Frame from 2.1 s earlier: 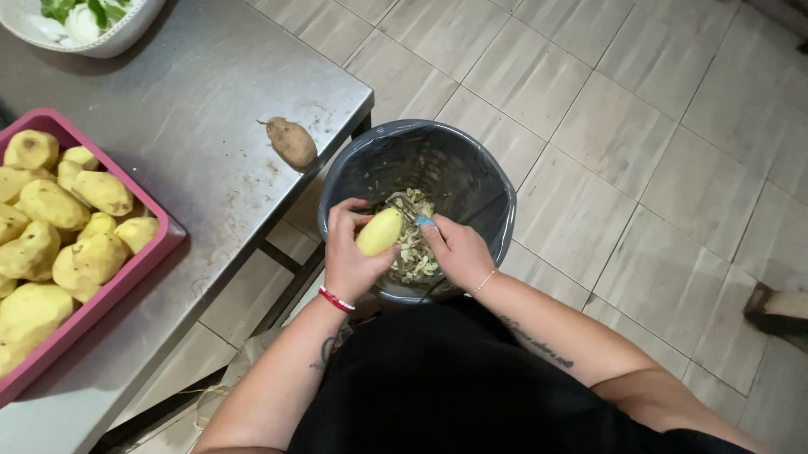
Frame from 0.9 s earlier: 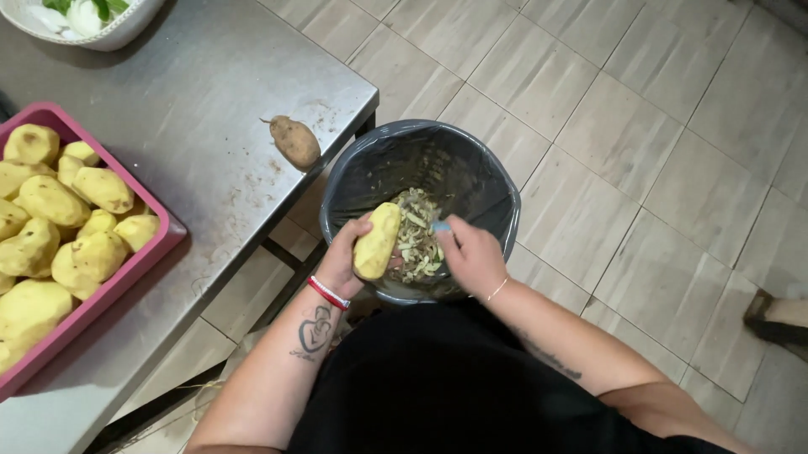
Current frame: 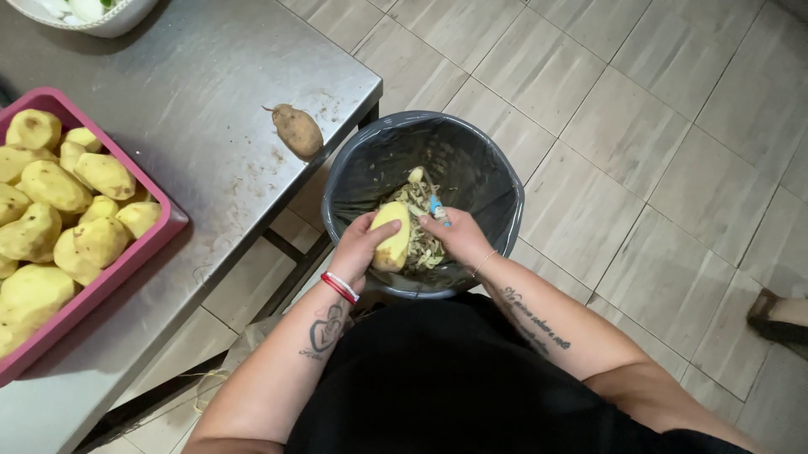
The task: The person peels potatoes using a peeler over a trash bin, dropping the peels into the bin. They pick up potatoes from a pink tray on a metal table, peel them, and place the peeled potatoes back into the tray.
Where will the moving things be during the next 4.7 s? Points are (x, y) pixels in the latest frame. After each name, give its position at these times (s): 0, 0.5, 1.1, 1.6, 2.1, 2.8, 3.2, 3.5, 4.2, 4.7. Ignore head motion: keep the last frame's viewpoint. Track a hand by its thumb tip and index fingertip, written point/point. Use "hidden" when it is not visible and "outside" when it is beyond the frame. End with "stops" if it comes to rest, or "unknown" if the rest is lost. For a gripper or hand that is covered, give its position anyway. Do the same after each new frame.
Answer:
peeled yellow potato: (391, 236) (376, 227) (381, 242) (387, 258) (374, 238) (395, 239) (412, 241) (416, 245) (429, 250) (427, 249)
blue-handled peeler: (436, 206) (439, 211) (414, 219) (427, 215) (422, 222) (429, 218) (434, 196) (440, 223) (452, 223) (457, 208)
left hand: (402, 224)/(389, 217) (375, 216)/(361, 214) (402, 252)/(384, 221) (402, 277)/(390, 233) (359, 211)/(367, 218) (376, 210)/(400, 223) (396, 217)/(417, 225) (393, 223)/(417, 225) (414, 222)/(424, 226) (416, 227)/(430, 222)
right hand: (414, 218)/(424, 227) (433, 217)/(436, 219) (417, 229)/(421, 229) (429, 220)/(444, 226) (425, 227)/(433, 231) (434, 223)/(449, 225) (441, 203)/(450, 210) (446, 228)/(454, 227) (458, 228)/(468, 230) (464, 214)/(470, 219)

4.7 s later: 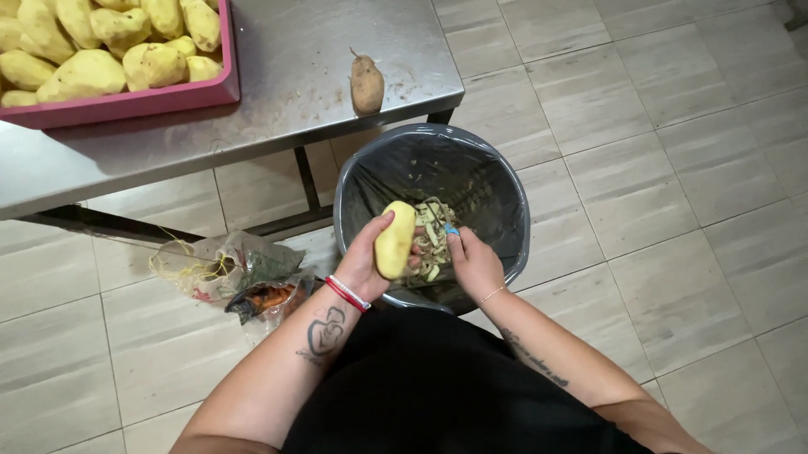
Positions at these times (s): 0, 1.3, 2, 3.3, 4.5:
peeled yellow potato: (395, 240) (392, 235) (409, 247) (400, 226) (388, 239)
blue-handled peeler: (449, 230) (451, 227) (449, 223) (448, 233) (426, 231)
left hand: (396, 212)/(415, 221) (388, 206)/(404, 219) (408, 218)/(429, 239) (416, 248)/(404, 206) (402, 262)/(387, 228)
right hand: (450, 237)/(455, 247) (452, 236)/(451, 237) (450, 230)/(460, 240) (449, 239)/(448, 239) (426, 238)/(439, 250)

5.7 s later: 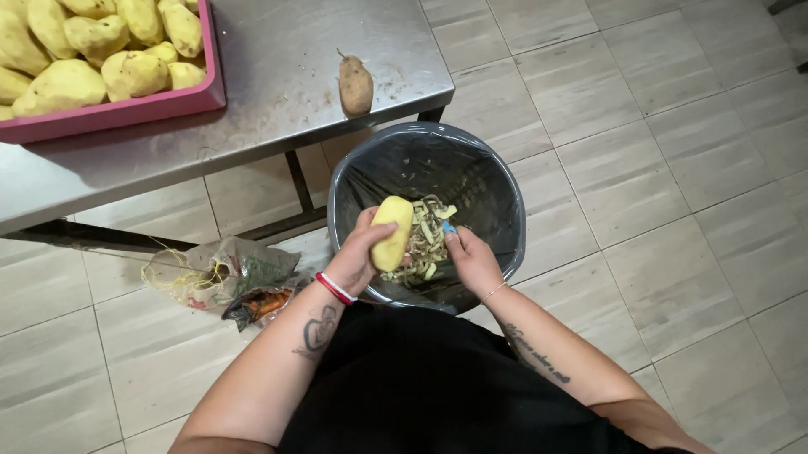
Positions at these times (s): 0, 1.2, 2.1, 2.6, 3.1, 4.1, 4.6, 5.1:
peeled yellow potato: (390, 233) (401, 232) (392, 229) (393, 229) (394, 235) (361, 228) (339, 214) (40, 80)
blue-handled peeler: (447, 227) (440, 237) (427, 229) (432, 236) (450, 226) (433, 238) (417, 226) (419, 240)
left hand: (398, 221)/(389, 208) (419, 257)/(391, 221) (405, 254)/(390, 218) (398, 255)/(390, 211) (408, 258)/(396, 212) (353, 243)/(356, 222) (351, 245)/(341, 210) (106, 94)/(50, 91)
right hand: (449, 235)/(450, 248) (441, 243)/(453, 245) (427, 238)/(441, 241) (429, 244)/(443, 253) (452, 232)/(461, 244) (432, 246)/(444, 256) (415, 231)/(425, 246) (417, 241)/(429, 260)

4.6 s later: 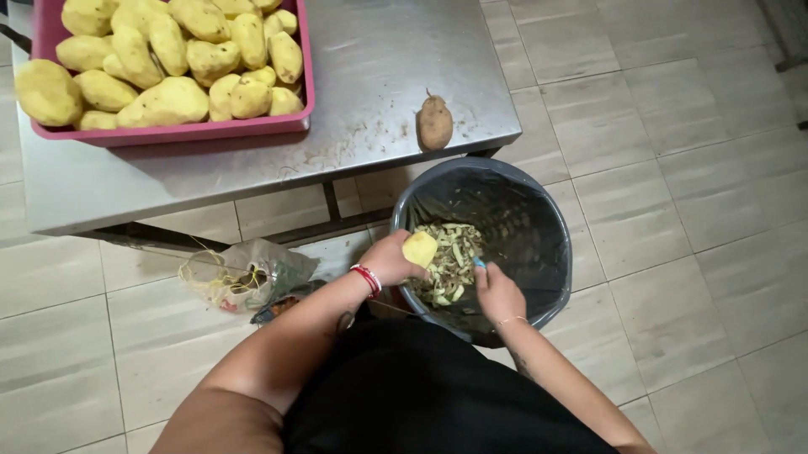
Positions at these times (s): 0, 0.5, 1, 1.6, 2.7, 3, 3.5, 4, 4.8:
peeled yellow potato: (419, 250) (172, 106) (62, 7) (107, 32) stops
brown-skinned potato: (434, 122) (434, 122) (434, 122) (434, 122) (483, 258) (468, 250) (487, 265) (488, 260) (469, 266)
blue-handled peeler: (478, 262) (474, 274) (453, 270) (479, 284) (518, 238) (522, 237) (529, 252) (517, 245) (507, 282)
left hand: (429, 281)/(415, 244) (221, 119)/(166, 111) (116, 5)/(92, 10) (433, 120)/(424, 84) (497, 288)/(481, 240) (496, 275)/(465, 242) (511, 283)/(490, 252) (504, 286)/(468, 219) (473, 243)/(474, 258)
right hand: (478, 268)/(483, 281) (473, 275)/(481, 293) (454, 271)/(463, 290) (476, 288)/(480, 300) (499, 244)/(504, 242) (504, 245)/(507, 244) (504, 261)/(507, 245) (513, 250)/(506, 249) (511, 290)/(516, 289)

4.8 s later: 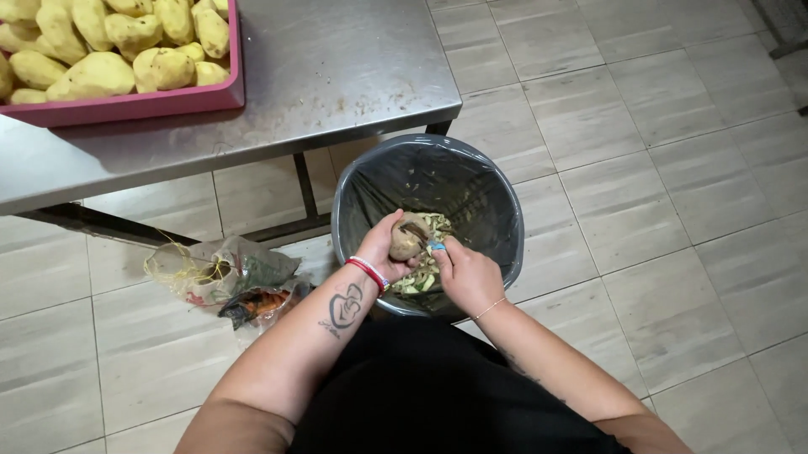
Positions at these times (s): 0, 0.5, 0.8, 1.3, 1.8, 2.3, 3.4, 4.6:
brown-skinned potato: (407, 237) (398, 235) (395, 233) (393, 230) (394, 240) (395, 234) (399, 235) (390, 225)
blue-handled peeler: (436, 246) (426, 241) (423, 238) (463, 222) (436, 233) (458, 226) (436, 237) (453, 223)
left hand: (405, 210)/(412, 228) (395, 206)/(401, 226) (390, 205)/(399, 226) (388, 194)/(400, 221) (396, 209)/(405, 222) (389, 200)/(404, 223) (392, 207)/(405, 224) (382, 193)/(392, 213)
right hand: (438, 253)/(447, 255) (430, 248)/(440, 253) (427, 245)/(439, 253) (464, 229)/(471, 241) (439, 239)/(449, 245) (460, 233)/(466, 246) (436, 245)/(451, 248) (450, 229)/(462, 242)

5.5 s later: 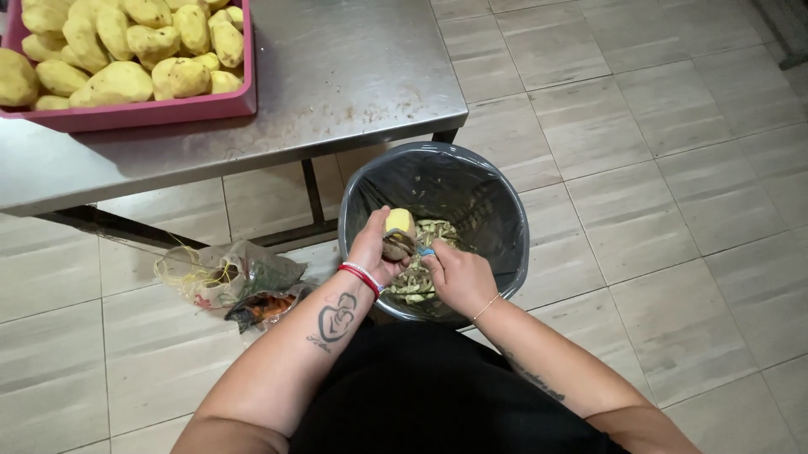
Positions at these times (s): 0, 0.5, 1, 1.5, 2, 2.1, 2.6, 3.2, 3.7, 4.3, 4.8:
brown-skinned potato: (399, 235) (397, 236) (400, 240) (404, 237) (397, 240) (392, 237) (396, 235) (395, 238) (402, 236) (405, 240) (415, 255)
blue-handled peeler: (425, 251) (464, 233) (443, 233) (431, 259) (472, 224) (465, 229) (427, 246) (457, 240) (432, 251) (465, 224) (451, 234)
left hand: (390, 207)/(397, 225) (388, 209)/(397, 228) (392, 213)/(402, 232) (397, 209)/(403, 228) (385, 211)/(406, 234) (381, 208)/(402, 234) (388, 207)/(403, 229) (387, 209)/(398, 229) (394, 205)/(407, 233) (399, 207)/(419, 233) (411, 219)/(428, 244)
right hand: (425, 259)/(439, 262) (463, 241)/(468, 252) (443, 240)/(456, 247) (430, 266)/(445, 270) (472, 232)/(477, 245) (465, 238)/(468, 249) (428, 254)/(439, 254) (457, 248)/(464, 258) (429, 260)/(443, 261) (464, 228)/(466, 240) (451, 241)/(458, 252)

